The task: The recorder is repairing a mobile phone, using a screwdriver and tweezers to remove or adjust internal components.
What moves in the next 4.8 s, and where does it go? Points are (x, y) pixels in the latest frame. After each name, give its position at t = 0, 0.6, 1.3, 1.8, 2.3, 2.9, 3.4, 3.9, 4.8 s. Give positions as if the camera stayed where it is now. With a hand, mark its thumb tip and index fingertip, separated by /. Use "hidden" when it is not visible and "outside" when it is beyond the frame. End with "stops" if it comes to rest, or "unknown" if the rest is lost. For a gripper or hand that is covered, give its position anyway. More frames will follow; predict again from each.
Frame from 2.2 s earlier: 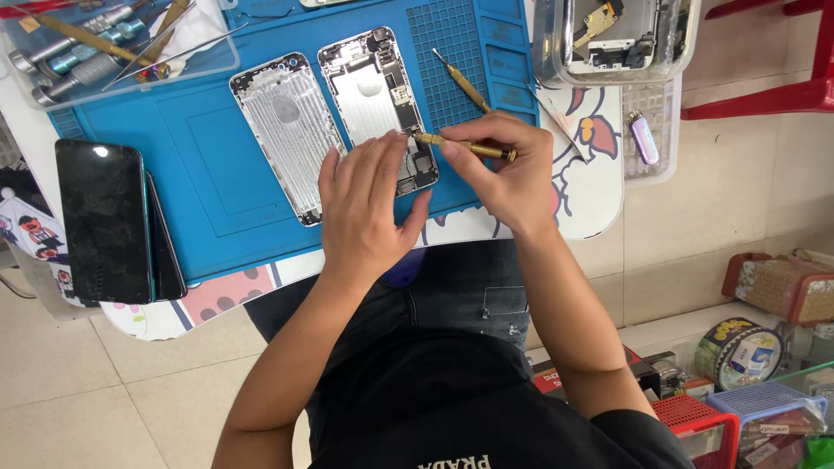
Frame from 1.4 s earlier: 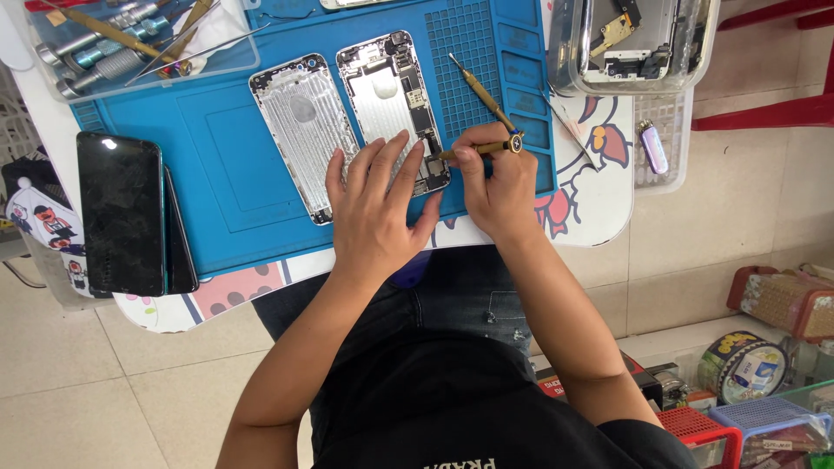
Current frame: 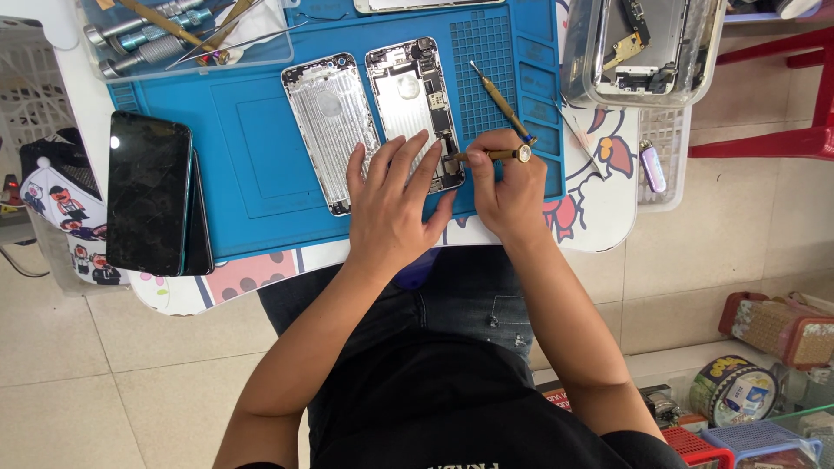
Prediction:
gold precision screwdriver: (491, 155) (473, 141) hidden hidden hidden (483, 145) (490, 150) (498, 151) (500, 158)
right hand: (472, 146)/(476, 149) (441, 148)/(459, 140) (458, 154)/(459, 156) (461, 164)/(436, 118) (461, 155)/(436, 119) (471, 150)/(452, 108) (475, 155)/(465, 118) (479, 155)/(475, 118) (483, 161)/(483, 130)

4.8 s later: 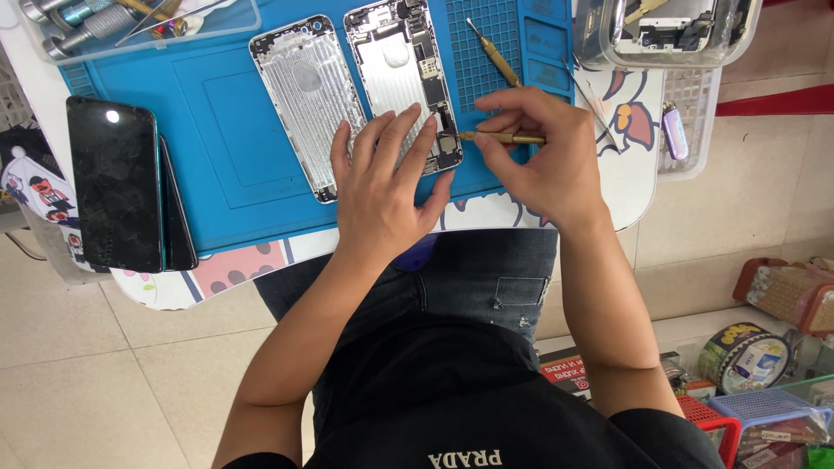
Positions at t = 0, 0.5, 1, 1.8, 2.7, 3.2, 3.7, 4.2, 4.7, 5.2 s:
gold precision screwdriver: (502, 137) (502, 141) (508, 121) (515, 145) (487, 135) (477, 144) hidden hidden hidden hidden
left hand: (452, 176)/(431, 125) (451, 177)/(433, 125) (450, 175)/(432, 124) (450, 175)/(432, 122) (451, 176)/(433, 125) (449, 176)/(433, 125) (445, 179)/(428, 127) (441, 179)/(427, 128) (439, 189)/(417, 139) (423, 188)/(427, 129)
right hand: (483, 140)/(483, 104) (483, 140)/(488, 112) (490, 126)/(508, 85) (513, 131)/(501, 135) (481, 131)/(480, 122) (451, 140)/(457, 128) (444, 113)/(461, 115) (438, 129)/(446, 117) (421, 136)/(439, 111) (460, 126)/(428, 108)

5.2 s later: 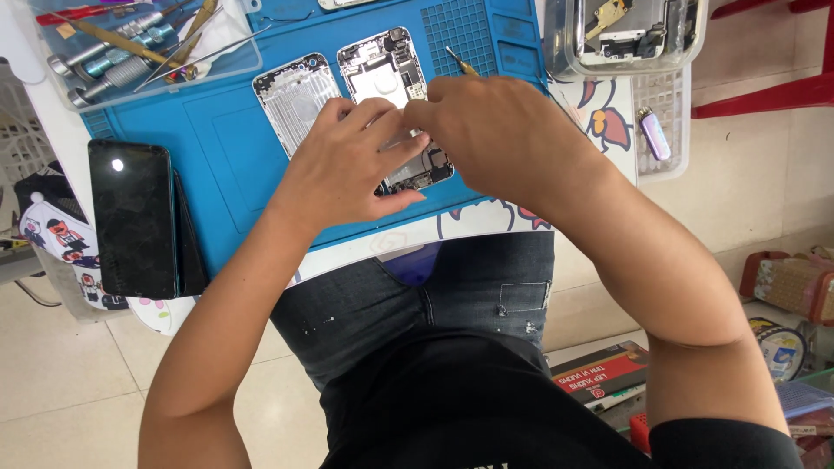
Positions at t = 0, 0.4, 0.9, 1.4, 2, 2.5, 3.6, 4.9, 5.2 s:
gold precision screwdriver: hidden hidden hidden hidden (479, 126) (497, 158) (499, 167) (486, 146) (487, 148)
right hand: (447, 134)/(416, 120) (438, 137)/(417, 123) (444, 143)/(420, 116) (438, 133)/(443, 118) (476, 138)/(469, 122) (485, 149)/(491, 149) (486, 159)/(492, 157) (472, 140)/(473, 138) (476, 139)/(474, 139)

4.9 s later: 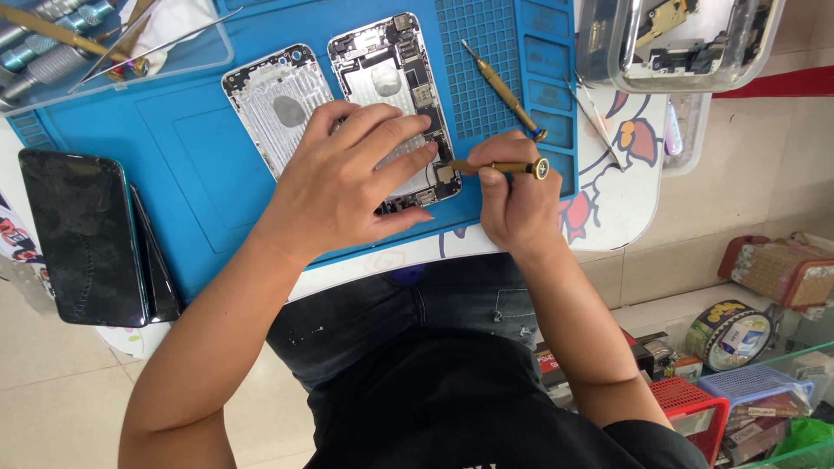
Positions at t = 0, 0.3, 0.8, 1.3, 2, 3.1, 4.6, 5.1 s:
gold precision screwdriver: (499, 167) (500, 167) (485, 194) hidden hidden hidden (503, 148) (503, 147)
left hand: (426, 219)/(432, 154) (426, 220)/(430, 154) (427, 219)/(427, 157) (427, 218)/(421, 164) (427, 219)/(419, 164) (429, 214)/(419, 162) (419, 160)/(422, 155) (422, 162)/(426, 153)
right hand: (484, 160)/(484, 155) (488, 157)/(484, 154) (461, 191)/(458, 175) (443, 177)/(438, 159) (440, 191)/(433, 163) (447, 190)/(430, 158) (502, 140)/(497, 131) (501, 139)/(497, 133)

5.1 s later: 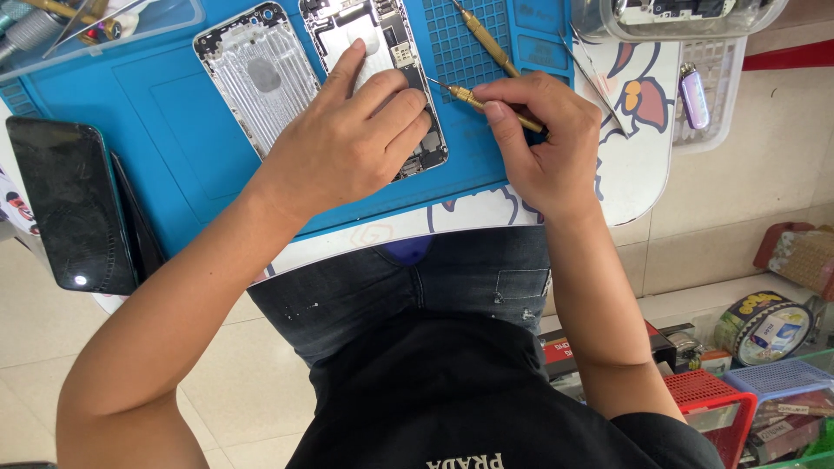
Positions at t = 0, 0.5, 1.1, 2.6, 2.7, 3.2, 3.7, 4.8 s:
gold precision screwdriver: (493, 107) (492, 107) (490, 109) (488, 113) (491, 112) (499, 106) (517, 106) (513, 106)
left hand: (411, 127)/(416, 117) (400, 132)/(409, 132) (401, 124)/(405, 120) (409, 174)/(416, 157) (407, 169)/(410, 153) (406, 179)/(415, 145) (406, 184)/(425, 143) (412, 182)/(400, 132)
right hand: (491, 99)/(486, 92) (487, 100)/(483, 90) (486, 101)/(483, 94) (497, 93)/(484, 93) (504, 92)/(492, 94) (485, 108)/(497, 92) (498, 104)/(505, 94) (500, 101)/(497, 93)

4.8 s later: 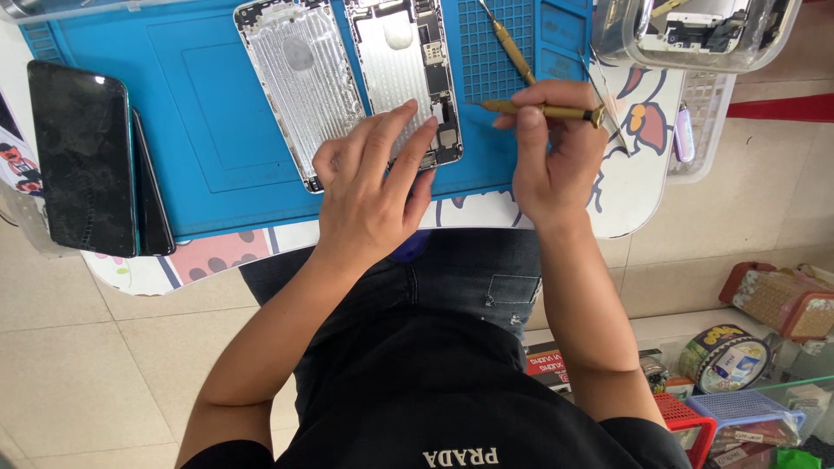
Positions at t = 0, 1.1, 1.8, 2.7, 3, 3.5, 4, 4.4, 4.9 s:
gold precision screwdriver: (540, 111) (525, 100) stops
right hand: (529, 105)/(526, 97) (515, 95)/(504, 94) (517, 96)/(506, 90) (519, 95)/(503, 94) (523, 90)/(507, 90) (522, 93)/(506, 93) (526, 91)/(511, 88) (522, 92)/(505, 94) (518, 92)/(504, 92)

